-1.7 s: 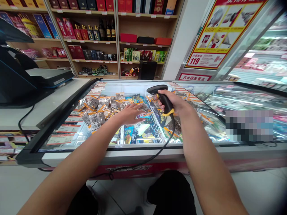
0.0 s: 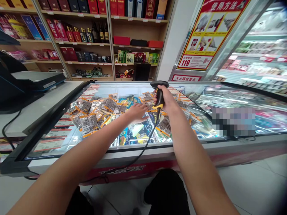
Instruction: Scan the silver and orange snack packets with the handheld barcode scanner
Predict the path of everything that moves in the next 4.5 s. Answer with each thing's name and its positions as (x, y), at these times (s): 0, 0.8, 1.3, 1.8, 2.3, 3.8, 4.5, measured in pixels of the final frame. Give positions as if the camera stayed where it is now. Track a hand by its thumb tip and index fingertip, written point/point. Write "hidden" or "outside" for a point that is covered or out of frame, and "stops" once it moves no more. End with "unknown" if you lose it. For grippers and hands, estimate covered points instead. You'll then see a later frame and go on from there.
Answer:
black and yellow barcode scanner: (160, 94) (150, 105) (164, 92) (156, 98) (150, 105) (161, 94) (152, 105)
silver and orange snack packet: (149, 105) (125, 105) hidden hidden hidden hidden hidden
silver and orange snack packet: hidden hidden (145, 97) (143, 105) (140, 107) hidden hidden
silver and orange snack packet: hidden hidden hidden hidden hidden (148, 109) (132, 106)
left hand: (150, 117)/(149, 109) (131, 110)/(129, 105) (145, 108)/(144, 100) (153, 116)/(145, 111) (152, 122)/(147, 110) (144, 122)/(145, 119) (141, 119)/(138, 109)
right hand: (157, 86)/(156, 91) (143, 98)/(145, 104) (165, 82)/(162, 88) (152, 91)/(151, 96) (144, 99)/(145, 105) (158, 87)/(157, 91) (145, 100)/(149, 105)

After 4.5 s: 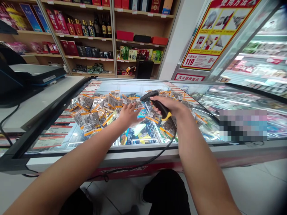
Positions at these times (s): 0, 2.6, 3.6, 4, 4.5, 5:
black and yellow barcode scanner: (157, 104) (163, 95) (168, 94) (156, 105) (158, 101) (164, 94)
silver and orange snack packet: (136, 105) (130, 101) (127, 99) hidden hidden hidden
silver and orange snack packet: hidden hidden (149, 109) (137, 107) (129, 104) hidden
left hand: (144, 118)/(141, 107) (148, 117)/(138, 108) (143, 119)/(143, 111) (145, 119)/(141, 107) (144, 116)/(137, 106) (150, 121)/(151, 111)
right hand: (150, 98)/(154, 104) (161, 88)/(159, 93) (164, 85)/(163, 92) (148, 99)/(150, 105) (153, 93)/(153, 99) (162, 86)/(160, 91)

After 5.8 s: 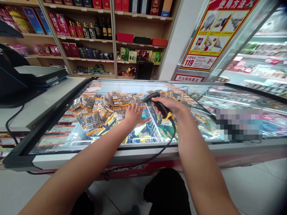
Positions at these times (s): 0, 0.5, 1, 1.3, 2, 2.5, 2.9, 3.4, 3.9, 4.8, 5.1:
black and yellow barcode scanner: (159, 105) (159, 105) (167, 94) (182, 90) (162, 100) (157, 105) (158, 104) (175, 92) (174, 93) (171, 94) (176, 93)
silver and orange snack packet: (137, 102) (138, 101) (129, 97) (127, 97) hidden hidden hidden hidden hidden hidden hidden
silver and orange snack packet: hidden hidden hidden hidden (137, 101) (137, 101) (138, 100) (129, 95) (129, 95) (129, 95) hidden
silver and orange snack packet: hidden hidden hidden hidden hidden hidden hidden hidden (150, 103) (143, 103) (132, 107)
left hand: (153, 118)/(143, 107) (152, 118)/(143, 107) (148, 115)/(138, 106) (149, 114)/(148, 107) (148, 116)/(140, 105) (151, 116)/(143, 106) (151, 116)/(143, 106) (152, 112)/(146, 103) (165, 117)/(155, 107) (162, 120)/(150, 113) (149, 112)/(142, 109)
right hand: (151, 99)/(154, 104) (151, 100)/(155, 105) (170, 84)/(167, 90) (186, 77)/(180, 86) (158, 92)/(158, 99) (150, 99)/(154, 105) (152, 98)/(155, 105) (177, 84)/(173, 89) unknown

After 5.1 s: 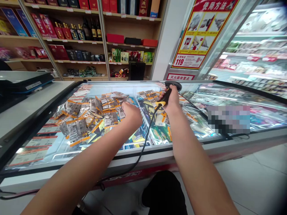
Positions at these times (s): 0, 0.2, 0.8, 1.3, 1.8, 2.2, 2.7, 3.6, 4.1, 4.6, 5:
black and yellow barcode scanner: (166, 93) (169, 92) (154, 102) (151, 106) (165, 94) (166, 94) (165, 94) (150, 105) (170, 91) stops
silver and orange snack packet: hidden (144, 96) (140, 106) (138, 109) (122, 113) (121, 114) (121, 114) hidden hidden hidden hidden
silver and orange snack packet: hidden hidden hidden hidden hidden hidden (156, 114) (140, 108) (126, 109) hidden hidden
silver and orange snack packet: hidden hidden hidden hidden hidden hidden hidden hidden hidden (163, 124) (153, 115)
left hand: (140, 115)/(133, 111) (147, 106)/(143, 99) (148, 125)/(140, 111) (146, 128)/(139, 115) (142, 118)/(135, 113) (155, 121)/(153, 109) (159, 122)/(154, 112) (155, 122)/(146, 111) (147, 115)/(135, 108) (167, 132)/(167, 118) (161, 126)/(156, 117)

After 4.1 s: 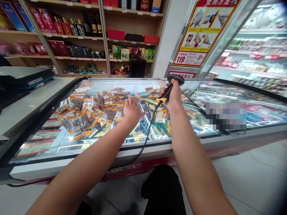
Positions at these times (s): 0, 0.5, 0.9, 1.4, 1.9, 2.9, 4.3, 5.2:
black and yellow barcode scanner: (170, 88) (173, 87) (172, 87) (161, 94) (156, 102) hidden (163, 93) (168, 90)
silver and orange snack packet: hidden (163, 120) (153, 111) (147, 107) (145, 105) (148, 107) (132, 100) hidden
left hand: (147, 111)/(136, 105) (166, 127)/(167, 114) (161, 121)/(156, 113) (162, 126)/(153, 113) (160, 122)/(149, 112) (161, 124)/(155, 110) (150, 114)/(137, 100) (155, 121)/(152, 115)
right hand: (171, 76)/(167, 85) (178, 75)/(172, 84) (174, 75)/(169, 84) (157, 86)/(157, 92) (149, 96)/(152, 99) unknown

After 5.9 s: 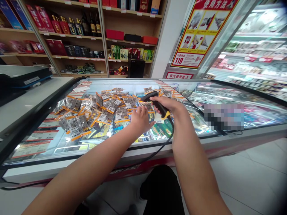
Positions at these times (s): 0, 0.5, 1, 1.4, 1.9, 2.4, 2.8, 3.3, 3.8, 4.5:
black and yellow barcode scanner: (156, 103) (156, 103) (165, 96) (157, 101) (159, 99) (158, 105) (157, 104) (157, 104) (161, 96) (152, 98)
silver and orange snack packet: (145, 107) (145, 107) (133, 102) hidden hidden hidden hidden hidden hidden hidden
silver and orange snack packet: hidden hidden hidden hidden (148, 105) (134, 101) (135, 100) (135, 100) (123, 99) (116, 99)
left hand: (156, 122)/(146, 108) (156, 121)/(146, 107) (151, 116)/(141, 108) (144, 114)/(139, 106) (155, 121)/(149, 108) (149, 115)/(140, 103) (149, 115)/(140, 103) (149, 115)/(140, 103) (140, 110)/(128, 105) (141, 114)/(140, 104)
right hand: (149, 98)/(152, 104) (150, 99)/(152, 104) (161, 91)/(160, 96) (152, 95)/(153, 101) (154, 93)/(154, 99) (151, 100)/(154, 106) (151, 99)/(153, 106) (151, 98)/(152, 105) (158, 91)/(158, 98) (146, 91)/(147, 97)

